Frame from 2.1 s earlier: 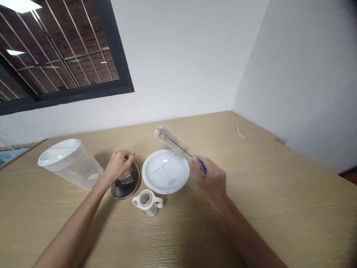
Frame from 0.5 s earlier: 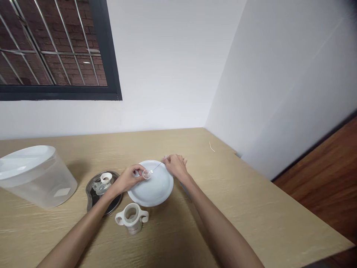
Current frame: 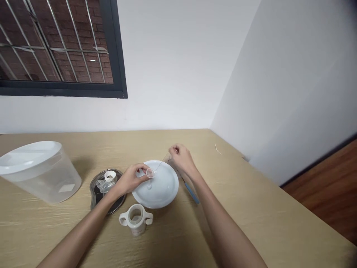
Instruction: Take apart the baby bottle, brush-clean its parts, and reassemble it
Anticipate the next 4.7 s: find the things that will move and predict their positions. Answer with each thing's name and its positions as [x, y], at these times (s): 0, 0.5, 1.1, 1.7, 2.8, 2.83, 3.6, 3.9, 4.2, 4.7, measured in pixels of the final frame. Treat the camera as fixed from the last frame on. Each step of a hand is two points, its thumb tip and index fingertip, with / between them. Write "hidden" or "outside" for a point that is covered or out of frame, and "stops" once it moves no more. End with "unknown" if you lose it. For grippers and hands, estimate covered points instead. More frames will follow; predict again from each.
thin wire straw brush: [163, 160] [165, 149] [154, 154] [149, 160] [149, 164] [150, 164] [155, 164] [155, 164] [159, 162] [164, 159]
left hand: [152, 175]/[151, 174] [154, 174]/[153, 175] [153, 173]/[151, 175] [154, 172]/[153, 174] [154, 170]/[150, 166] [154, 170]/[150, 167] [155, 173]/[153, 170] [154, 171]/[152, 172] [156, 173]/[156, 176] [157, 175]/[156, 179]
right hand: [167, 148]/[170, 149] [189, 127]/[189, 132] [175, 133]/[175, 138] [158, 142]/[158, 146] [151, 147]/[151, 150] [151, 146]/[151, 150] [152, 146]/[152, 151] [154, 145]/[153, 149] [159, 140]/[159, 146] [173, 132]/[172, 137]

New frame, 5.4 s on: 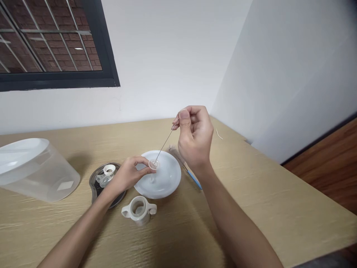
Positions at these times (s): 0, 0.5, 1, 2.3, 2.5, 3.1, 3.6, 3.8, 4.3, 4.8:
thin wire straw brush: [164, 144] [163, 145] [159, 147] [153, 151] [154, 151] [153, 152] [152, 155] [151, 155] [150, 156] [148, 159]
clear bottle straw with round cap and weighted end: [153, 170] [152, 168] [153, 168] [149, 168] [150, 168] [150, 168] [149, 166] stops
left hand: [156, 169]/[155, 170] [156, 168]/[153, 170] [155, 166]/[152, 170] [154, 162]/[150, 166] [153, 163]/[150, 166] [153, 162]/[150, 165] [152, 162]/[148, 165] [152, 162]/[148, 165] [153, 162]/[149, 164] [150, 160]/[147, 162]
right hand: [183, 109]/[182, 116] [181, 111]/[179, 118] [170, 116]/[170, 122] [157, 124]/[159, 131] [156, 126]/[158, 132] [155, 126]/[156, 133] [152, 130]/[152, 136] [151, 130]/[152, 135] [149, 133]/[150, 138] [147, 136]/[148, 141]

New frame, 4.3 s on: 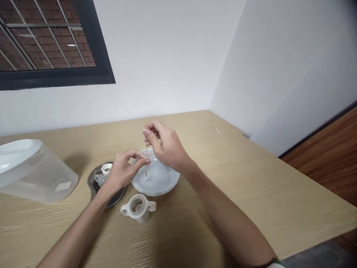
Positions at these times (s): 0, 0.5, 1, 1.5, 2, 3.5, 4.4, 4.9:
thin wire straw brush: [147, 154] [144, 157] [148, 153] [155, 147] [154, 147] [146, 163] [159, 144] [170, 140]
clear bottle straw with round cap and weighted end: [146, 164] [145, 163] [149, 164] [153, 168] [151, 167] [146, 166] [153, 168] [149, 166]
left hand: [150, 159]/[146, 162] [147, 157]/[145, 160] [153, 161]/[148, 164] [156, 165]/[153, 168] [155, 163]/[152, 165] [149, 155]/[147, 157] [159, 166]/[154, 169] [153, 166]/[149, 167]
right hand: [145, 130]/[146, 136] [143, 133]/[144, 138] [146, 128]/[147, 134] [159, 117]/[160, 124] [155, 120]/[157, 126] [143, 133]/[144, 138] [168, 108]/[170, 116] [202, 87]/[197, 101]

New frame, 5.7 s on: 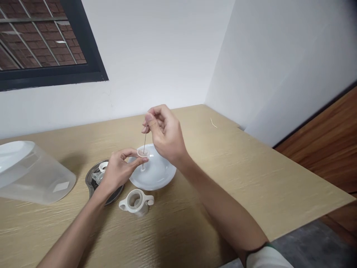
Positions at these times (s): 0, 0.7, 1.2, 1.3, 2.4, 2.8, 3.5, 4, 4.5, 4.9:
large bottle brush with blue handle: [180, 157] [180, 157] [180, 157] [180, 157] [180, 157] [180, 157] [180, 157] [180, 157] [181, 158] [189, 144]
thin wire straw brush: [144, 143] [140, 156] [184, 115] hidden [170, 157] [170, 155] [163, 162] [157, 162] stops
clear bottle straw with round cap and weighted end: [143, 159] [139, 156] [145, 162] [138, 168] [102, 189] [112, 185] stops
left hand: [148, 158]/[145, 158] [144, 153]/[139, 153] [147, 162]/[145, 162] [137, 164]/[134, 164] [109, 182]/[105, 187] [117, 178]/[113, 180] [92, 177]/[89, 195] [84, 193]/[106, 185] [133, 218]/[132, 186] [138, 215]/[135, 188]
right hand: [146, 112]/[148, 119] [134, 131]/[135, 135] [226, 36]/[211, 65] unknown

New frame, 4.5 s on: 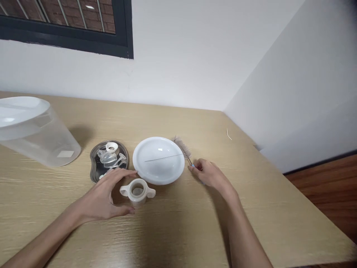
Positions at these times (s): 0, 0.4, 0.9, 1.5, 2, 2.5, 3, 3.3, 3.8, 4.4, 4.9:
large bottle brush with blue handle: [189, 159] [201, 148] [209, 132] [176, 164] [171, 174] [172, 181] [174, 187] [174, 189] [173, 177] [174, 185] [172, 197]
clear baby bottle with white handles: [138, 193] [138, 193] [117, 178] [106, 169] [101, 174] [101, 177] [103, 179] [103, 180] [106, 180] [128, 244] [134, 222]
left hand: [131, 205]/[136, 173] [136, 203]/[138, 177] [119, 189]/[114, 165] [114, 176]/[111, 159] [112, 176]/[112, 161] [111, 182]/[111, 169] [111, 183]/[112, 172] [110, 184]/[113, 176] [113, 184]/[116, 170] outside/[142, 205] [135, 248]/[144, 212]
right hand: [190, 167]/[198, 172] [206, 153]/[205, 159] [207, 148]/[208, 142] [186, 172]/[187, 170] [181, 180]/[179, 177] [183, 190]/[178, 187] [186, 197]/[184, 199] [185, 199]/[196, 213] [192, 192]/[190, 169] [196, 144]/[202, 135] [194, 176]/[202, 158]

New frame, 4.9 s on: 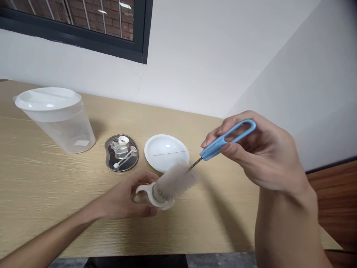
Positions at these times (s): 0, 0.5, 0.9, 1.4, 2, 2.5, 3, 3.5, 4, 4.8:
large bottle brush with blue handle: [193, 165] [200, 175] [192, 189] [182, 191] [183, 187] [182, 190] [183, 188] [178, 173] [175, 172] [176, 175]
clear baby bottle with white handles: [153, 194] [138, 189] [134, 192] [134, 189] [134, 187] [134, 190] [135, 191] [131, 181] [131, 183] [131, 184]
left hand: [155, 213]/[162, 188] [150, 196]/[152, 173] [142, 192]/[150, 179] [139, 188]/[146, 176] [138, 188]/[145, 176] [136, 194]/[144, 178] [138, 197]/[146, 179] [132, 188]/[140, 170] [132, 189]/[140, 172] [131, 193]/[138, 176]
right hand: [215, 143]/[220, 132] [231, 169]/[244, 165] [223, 195]/[222, 189] [213, 199]/[212, 187] [221, 200]/[222, 184] [218, 202]/[218, 189] [218, 196]/[217, 183] [211, 173]/[210, 163] [201, 161]/[200, 163] [206, 170]/[205, 161]

